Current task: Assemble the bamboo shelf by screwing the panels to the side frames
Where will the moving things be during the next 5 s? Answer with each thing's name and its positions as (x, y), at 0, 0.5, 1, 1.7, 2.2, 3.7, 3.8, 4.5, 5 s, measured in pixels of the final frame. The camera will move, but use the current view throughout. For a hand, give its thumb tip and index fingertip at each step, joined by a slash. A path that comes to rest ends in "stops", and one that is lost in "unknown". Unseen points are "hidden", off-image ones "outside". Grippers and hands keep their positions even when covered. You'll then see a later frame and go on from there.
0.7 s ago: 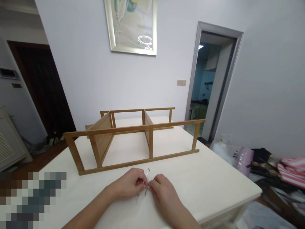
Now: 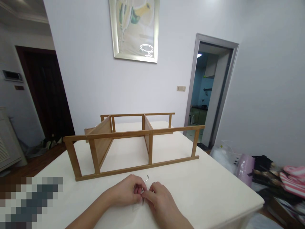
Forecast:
bamboo shelf frame: (149, 139) (149, 139) (149, 138) (149, 136) (149, 134) (149, 131) stops
small metal screw: hidden hidden hidden hidden hidden hidden hidden (137, 194) (146, 174)
left hand: (139, 198)/(146, 194) (139, 172)/(143, 173) (142, 165)/(143, 167) (142, 162)/(143, 164) (151, 167)/(151, 169) (143, 155)/(146, 158) stops
right hand: (147, 196)/(143, 197) (152, 194)/(147, 195) (159, 162)/(157, 163) (159, 163)/(156, 164) (159, 163)/(155, 164) (144, 194)/(142, 194) (147, 190)/(143, 190) (141, 196)/(136, 196) (149, 175)/(146, 174)

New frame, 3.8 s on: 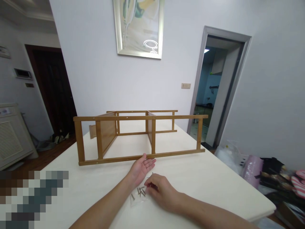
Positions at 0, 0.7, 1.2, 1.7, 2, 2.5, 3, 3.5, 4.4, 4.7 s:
small metal screw: hidden (139, 191) (149, 172) (157, 157) (154, 158) stops
right hand: (149, 188)/(145, 188) (143, 194)/(138, 193) (152, 174)/(148, 172) (158, 157)/(159, 157) (155, 160)/(156, 161) (156, 159)/(154, 160) stops

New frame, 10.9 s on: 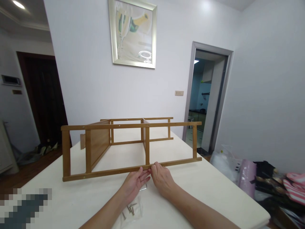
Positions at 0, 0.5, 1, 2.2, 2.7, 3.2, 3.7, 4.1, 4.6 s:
silver hex key: (144, 189) (144, 189) (144, 189) (144, 189) (144, 189) (141, 192) (152, 174) stops
left hand: (144, 166)/(148, 168) (143, 166)/(147, 169) (144, 165)/(147, 169) (139, 173)/(141, 170) (138, 173)/(139, 174) (137, 170)/(138, 171) (137, 169)/(137, 170) (137, 169)/(137, 170) (147, 182)/(147, 175)
right hand: (154, 169)/(152, 172) (153, 175)/(150, 172) (155, 175)/(149, 169) (155, 169)/(151, 167) (154, 174)/(150, 173) (149, 188)/(146, 191) (150, 174)/(151, 172) (152, 169)/(153, 172) (154, 169)/(155, 170)

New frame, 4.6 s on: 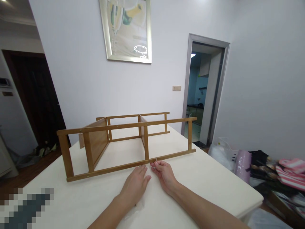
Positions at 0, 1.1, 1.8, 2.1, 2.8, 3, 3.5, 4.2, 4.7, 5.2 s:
left hand: (149, 175)/(148, 169) (140, 168)/(140, 163) stops
right hand: (154, 162)/(156, 164) (153, 162)/(154, 164) (150, 167)/(151, 165) (148, 169)/(149, 166) (149, 166)/(153, 166) (149, 166)/(153, 166) (148, 166)/(153, 167) (149, 167)/(151, 170) stops

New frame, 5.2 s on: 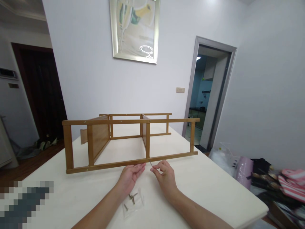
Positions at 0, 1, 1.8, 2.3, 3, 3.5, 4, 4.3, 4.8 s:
right hand: (152, 167)/(152, 169) (154, 168)/(152, 171) (151, 172)/(152, 170) (154, 165)/(155, 173) (153, 167)/(156, 162) (155, 168)/(156, 168) (152, 166)/(152, 167) (150, 171)/(151, 166) (151, 170)/(152, 170)

